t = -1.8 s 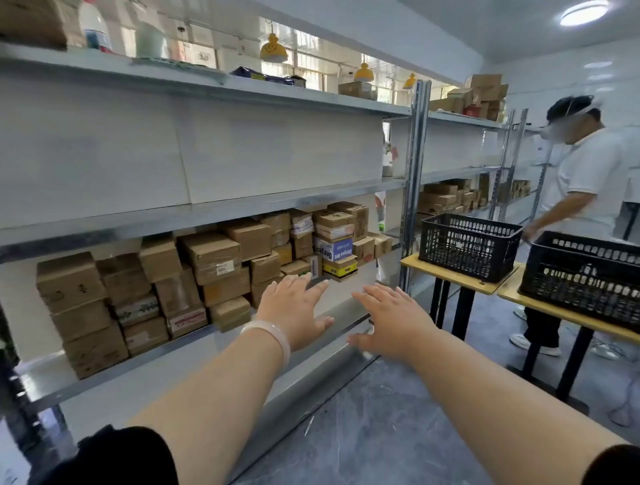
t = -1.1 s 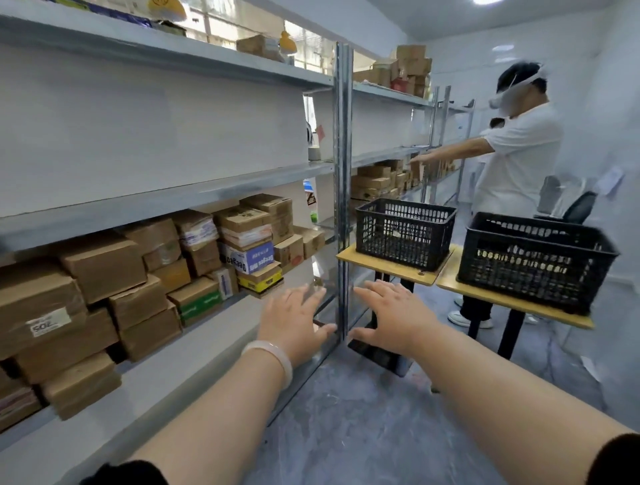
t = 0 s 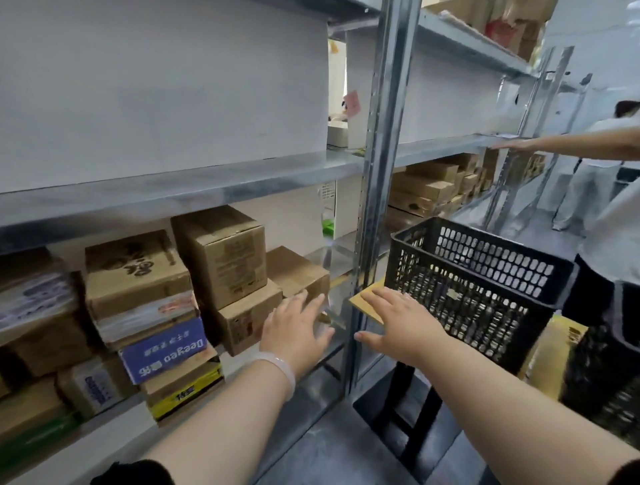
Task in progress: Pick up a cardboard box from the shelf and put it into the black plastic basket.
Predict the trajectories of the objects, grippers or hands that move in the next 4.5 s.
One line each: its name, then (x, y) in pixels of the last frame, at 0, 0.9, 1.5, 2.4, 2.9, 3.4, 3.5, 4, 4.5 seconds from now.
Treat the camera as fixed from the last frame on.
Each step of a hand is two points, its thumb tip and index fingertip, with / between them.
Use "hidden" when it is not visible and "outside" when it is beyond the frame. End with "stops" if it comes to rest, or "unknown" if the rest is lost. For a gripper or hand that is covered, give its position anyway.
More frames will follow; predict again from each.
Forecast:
cardboard box with yellow tape: (296, 276) (296, 276) (288, 268) (329, 247) (344, 245) outside hidden hidden hidden
left hand: (332, 323)/(321, 289) (310, 274)/(297, 262) (301, 273)/(284, 265) (331, 260)/(299, 243) (323, 269)/(269, 244) outside outside unknown
right hand: (353, 330)/(361, 286) (316, 269)/(317, 255) (303, 269)/(298, 258) (346, 251)/(344, 235) (369, 244)/(358, 218) outside/(59, 394) outside unknown

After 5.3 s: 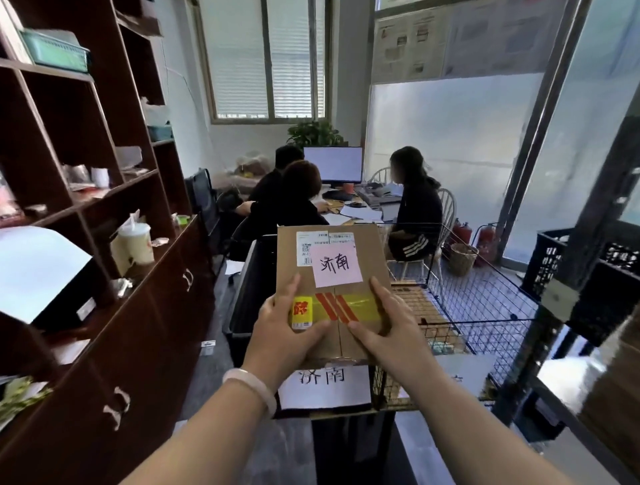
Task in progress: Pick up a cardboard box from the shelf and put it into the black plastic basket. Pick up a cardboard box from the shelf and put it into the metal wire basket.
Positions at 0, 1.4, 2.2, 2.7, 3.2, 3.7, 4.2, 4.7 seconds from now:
cardboard box with yellow tape: (334, 295) (316, 294) (321, 298) stops
left hand: (328, 317)/(297, 270) (313, 312)/(300, 296) (405, 278)/(408, 241) outside unknown
right hand: (349, 324)/(376, 274) (319, 310)/(332, 290) (398, 279)/(425, 246) unknown

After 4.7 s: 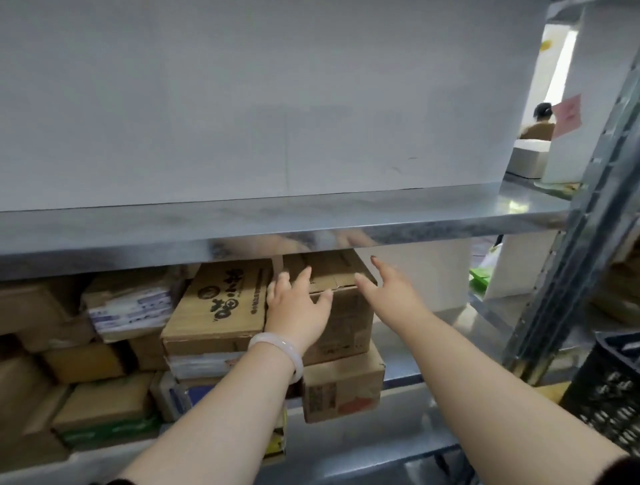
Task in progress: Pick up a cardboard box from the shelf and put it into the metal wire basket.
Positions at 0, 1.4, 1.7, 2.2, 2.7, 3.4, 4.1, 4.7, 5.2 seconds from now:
Procter & Gamble cardboard box: (330, 303) outside outside outside hidden hidden hidden hidden hidden
left hand: (326, 286)/(306, 263) outside unknown
right hand: (355, 272)/(372, 253) outside outside unknown

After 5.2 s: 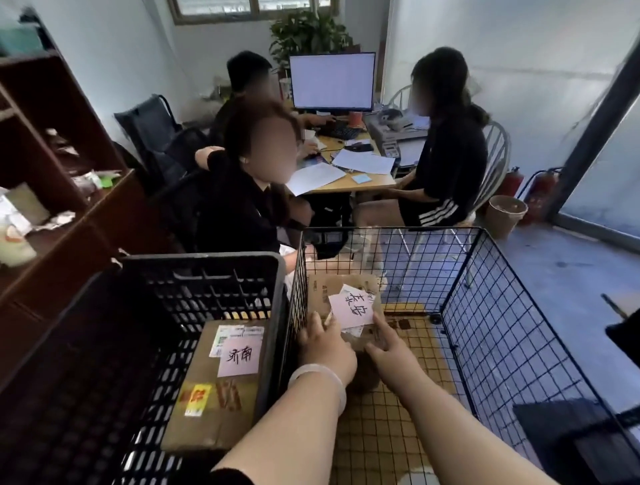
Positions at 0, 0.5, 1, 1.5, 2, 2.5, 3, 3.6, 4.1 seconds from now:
Procter & Gamble cardboard box: (343, 320) (355, 314) stops
left hand: (340, 340)/(330, 310) (364, 335)/(361, 287) outside/(431, 435) unknown
right hand: (368, 342)/(374, 309) (361, 346)/(381, 303) outside unknown

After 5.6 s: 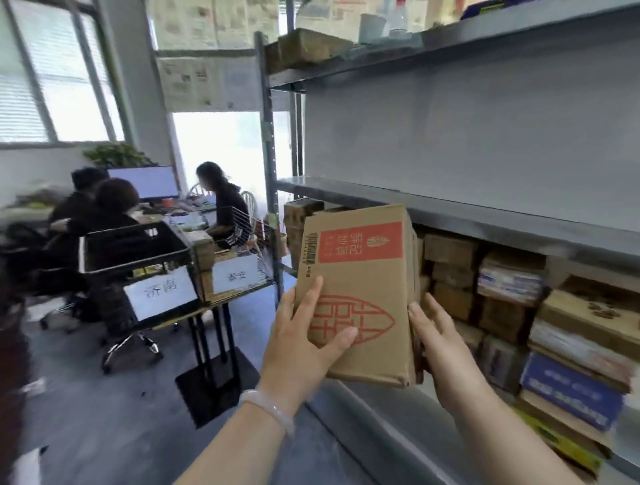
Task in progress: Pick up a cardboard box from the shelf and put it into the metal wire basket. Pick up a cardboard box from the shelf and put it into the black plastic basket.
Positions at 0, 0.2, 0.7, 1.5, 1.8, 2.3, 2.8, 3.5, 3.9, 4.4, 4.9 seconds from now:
cardboard box with red print: (358, 295) (293, 278) (235, 252) (160, 220) (172, 203) (197, 207) (205, 245) (205, 259) stops
left hand: (357, 331)/(320, 273) (302, 306)/(244, 272) (227, 270)/(201, 255) (151, 227)/(127, 221) (158, 211)/(145, 196) (201, 214)/(187, 202) (206, 242)/(191, 240) (199, 229)/(194, 223) (207, 223)/(206, 211) (251, 239)/(256, 219) (331, 280)/(347, 252)
right hand: (408, 308)/(424, 287) (310, 287)/(348, 264) (254, 254)/(257, 230) (179, 223)/(191, 208) (188, 210)/(197, 195) (208, 208)/(214, 199) (210, 241)/(212, 237) (208, 256)/(206, 247) (209, 229)/(216, 213) (247, 242)/(261, 221) (322, 283)/(350, 257)

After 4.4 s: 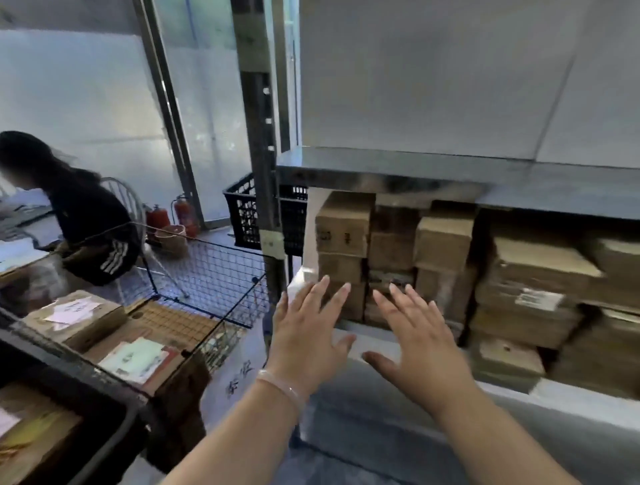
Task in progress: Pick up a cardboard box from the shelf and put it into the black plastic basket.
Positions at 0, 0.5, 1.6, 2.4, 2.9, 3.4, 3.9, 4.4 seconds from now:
cardboard box with black cartoon logo: hidden outside outside outside outside outside outside (84, 481)
left hand: (355, 327)/(345, 274) outside outside outside outside outside outside outside
right hand: (363, 344)/(379, 282) outside outside outside outside outside outside/(498, 439) (172, 477)/(162, 399)

